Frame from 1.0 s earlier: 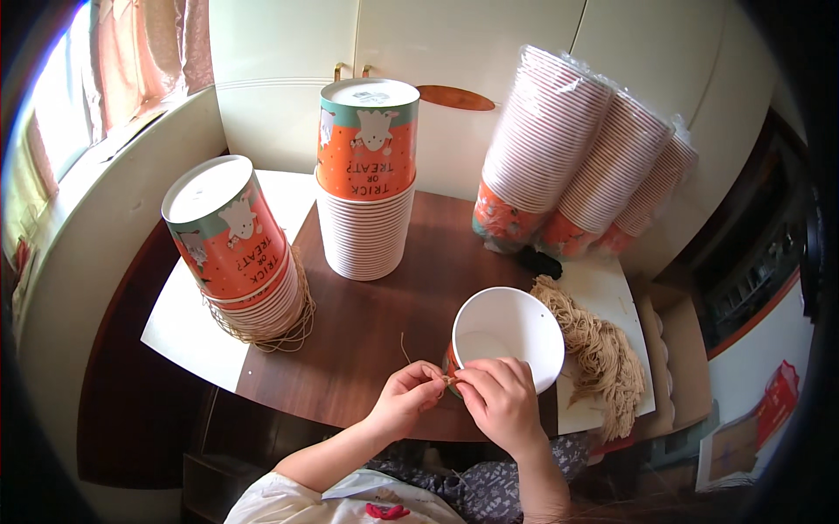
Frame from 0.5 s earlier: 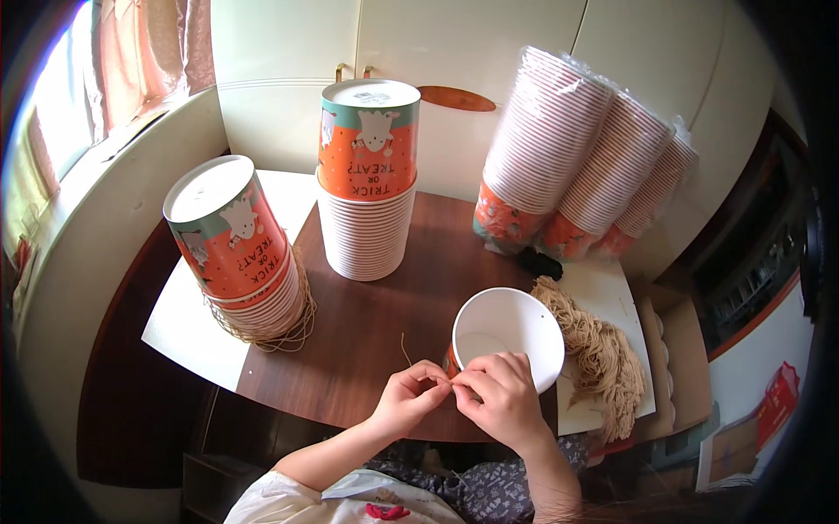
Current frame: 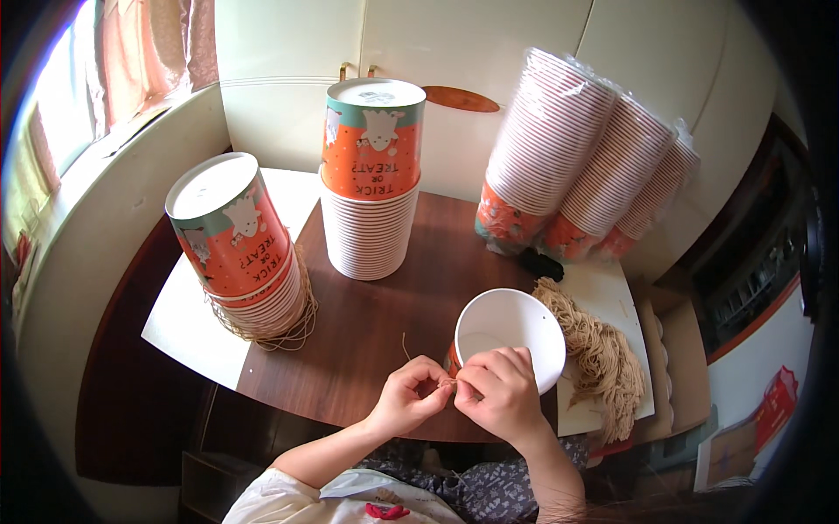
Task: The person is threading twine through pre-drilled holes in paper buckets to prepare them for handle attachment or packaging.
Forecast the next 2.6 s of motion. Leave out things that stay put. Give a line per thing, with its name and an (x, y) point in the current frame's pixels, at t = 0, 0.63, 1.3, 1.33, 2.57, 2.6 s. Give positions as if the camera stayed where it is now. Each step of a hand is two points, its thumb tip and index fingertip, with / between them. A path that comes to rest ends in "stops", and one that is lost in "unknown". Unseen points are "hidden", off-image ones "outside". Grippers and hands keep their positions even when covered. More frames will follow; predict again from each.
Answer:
piece of tan twine: (450, 381) (451, 372) (460, 368) stops
left hand: (450, 389)/(445, 386) (444, 371)/(444, 374) (459, 383)/(460, 373) (459, 382)/(460, 373) (453, 371)/(453, 364) (452, 370)/(452, 363)
right hand: (468, 380)/(467, 381) (473, 381)/(477, 371) (474, 370)/(473, 364) (474, 369)/(473, 364) (466, 377)/(466, 363) (464, 377)/(465, 364)

